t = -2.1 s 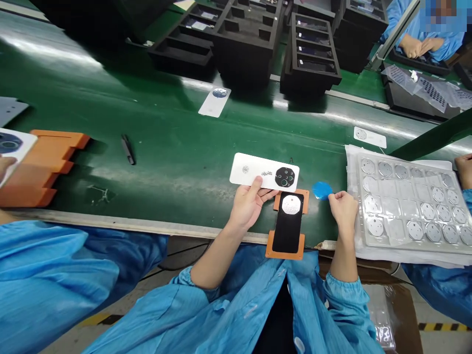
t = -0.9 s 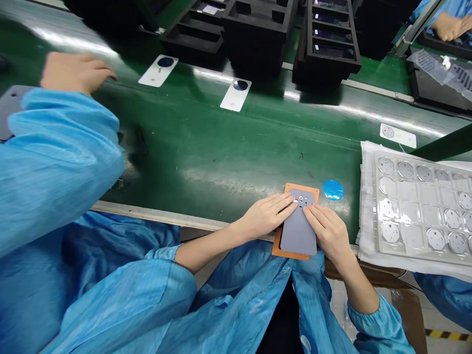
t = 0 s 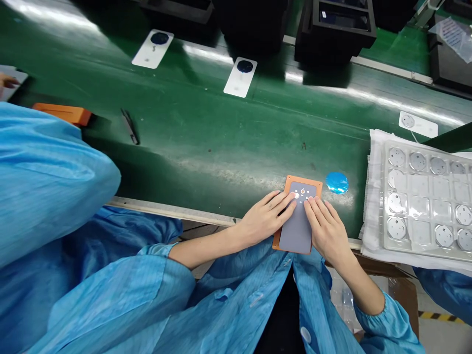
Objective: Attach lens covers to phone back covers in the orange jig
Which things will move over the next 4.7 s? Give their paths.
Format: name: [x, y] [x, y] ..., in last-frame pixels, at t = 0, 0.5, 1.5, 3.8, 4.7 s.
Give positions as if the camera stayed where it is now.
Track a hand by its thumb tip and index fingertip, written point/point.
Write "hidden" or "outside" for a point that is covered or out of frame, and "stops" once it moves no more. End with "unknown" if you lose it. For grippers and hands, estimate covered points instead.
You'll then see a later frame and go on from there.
white phone back cover: [297, 217] [298, 220] [344, 217] [405, 115] [405, 115]
white phone back cover: [240, 77] [240, 77] [240, 77] [274, 178] [260, 179]
round blue protective film: hidden hidden hidden [271, 187] [283, 189]
left hand: [284, 214]/[297, 206] [283, 217]/[297, 207] [325, 212]/[324, 215] [257, 144]/[269, 154] [277, 181]/[270, 173]
right hand: [314, 222]/[303, 202] [312, 226]/[303, 209] [349, 213]/[336, 197] [365, 223]/[366, 209] [301, 210]/[295, 198]

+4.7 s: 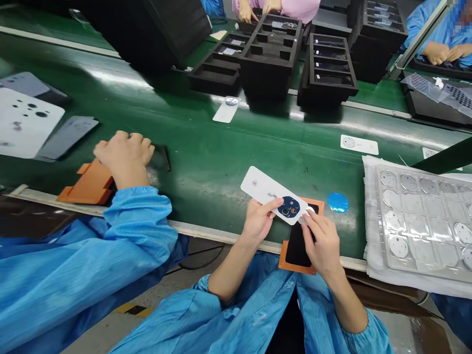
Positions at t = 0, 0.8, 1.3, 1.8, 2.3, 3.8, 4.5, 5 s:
white phone back cover: [274, 195] [310, 217] [309, 218] [327, 223] [283, 188] [305, 233] stops
round blue protective film: [289, 206] hidden hidden hidden [338, 200] stops
left hand: [284, 199]/[277, 193] [304, 219]/[307, 215] [304, 218]/[310, 212] [310, 229]/[321, 210] [277, 188]/[280, 184] [292, 227]/[303, 223] [290, 235]/[307, 220] [310, 206]/[311, 204]
right hand: [306, 226]/[299, 215] [319, 215]/[314, 213] [321, 214]/[314, 213] [324, 213]/[318, 214] [345, 207]/[343, 209] [318, 233]/[308, 223] [314, 237]/[307, 224] [316, 237]/[308, 224]

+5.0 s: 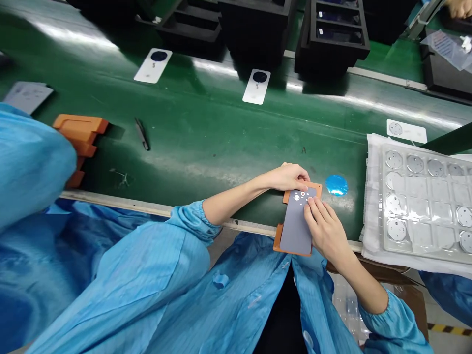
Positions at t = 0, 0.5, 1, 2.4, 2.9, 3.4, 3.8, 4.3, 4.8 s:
white phone back cover: [298, 221] [299, 221] [299, 219] [299, 217] [298, 218] [300, 220] [330, 176] [268, 191] [303, 185]
round lens cover: hidden hidden hidden hidden hidden hidden [305, 200] [313, 203] [319, 205]
left hand: [307, 189]/[308, 188] [310, 192]/[306, 188] [308, 200]/[308, 186] [299, 201]/[308, 188] [302, 205]/[308, 187] [308, 194]/[311, 177] [312, 206]/[307, 196] [304, 216]/[295, 206] [291, 194]/[284, 176]
right hand: [312, 221]/[304, 208] [313, 223]/[304, 207] [313, 231]/[305, 211] [306, 241]/[304, 215] [305, 242]/[301, 217] [315, 237]/[302, 221] [330, 213]/[334, 202] [311, 221]/[306, 220] [327, 199]/[327, 200]

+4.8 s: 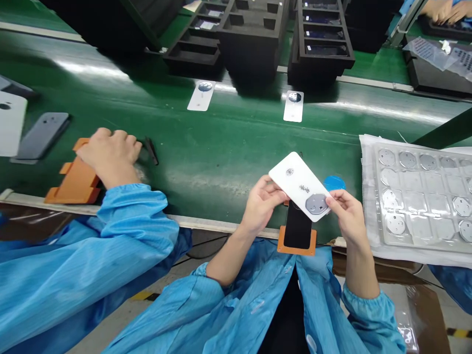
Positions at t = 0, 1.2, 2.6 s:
white phone back cover: [301, 186] [295, 183] [348, 195]
left hand: [289, 195]/[283, 179] [281, 177]/[274, 176] [319, 191]/[317, 192]

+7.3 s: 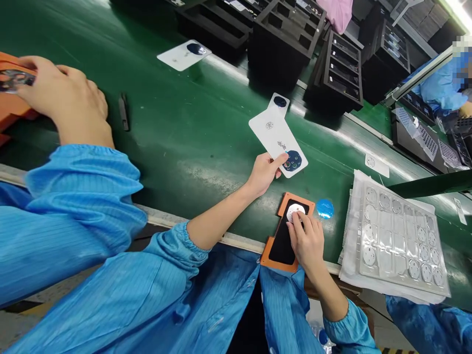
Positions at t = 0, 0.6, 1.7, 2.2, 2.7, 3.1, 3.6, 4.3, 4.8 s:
white phone back cover: [278, 143] [299, 173] [306, 186] [298, 165] [293, 160] [299, 234] [296, 235] [292, 236] [291, 236]
round blue protective film: [292, 160] hidden hidden [321, 180] [325, 210] stops
left hand: [292, 155]/[288, 160] [305, 179]/[313, 181] [307, 195]/[319, 178] [299, 169]/[304, 172] [301, 172]/[304, 169] [288, 231]/[307, 225] [283, 225]/[296, 221] [278, 229]/[288, 221] [275, 233]/[288, 226]
right hand: [291, 225]/[289, 213] [312, 183]/[310, 185] [314, 182]/[312, 183] [327, 191]/[325, 192] [336, 217]/[335, 224] [314, 238]/[304, 224] [309, 236]/[299, 225] [303, 238]/[296, 219] [301, 245]/[296, 224]

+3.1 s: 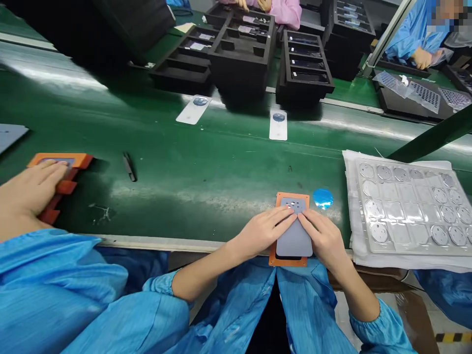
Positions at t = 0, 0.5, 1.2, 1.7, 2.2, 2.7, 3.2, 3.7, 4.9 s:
white phone back cover: [294, 227] [292, 228] [290, 230] [290, 230] [327, 222] [329, 224] [327, 220] [333, 224] [346, 133]
white phone back cover: [278, 125] [278, 125] [278, 125] [278, 125] [278, 125] [278, 125] [278, 125] [278, 125] [314, 130]
left hand: [283, 226]/[299, 216] [279, 222]/[291, 216] [277, 228]/[286, 218] [276, 232]/[287, 222] [309, 230]/[311, 220] [316, 233]/[320, 235] [307, 228]/[312, 230] [312, 230]/[313, 233] [304, 208]/[298, 196]
right hand: [309, 227]/[296, 217] [306, 226]/[294, 218] [304, 230]/[293, 213] [305, 237]/[294, 218] [333, 223]/[334, 221] [326, 223]/[328, 218] [326, 221]/[325, 219] [329, 225]/[329, 222] [328, 123]/[325, 129]

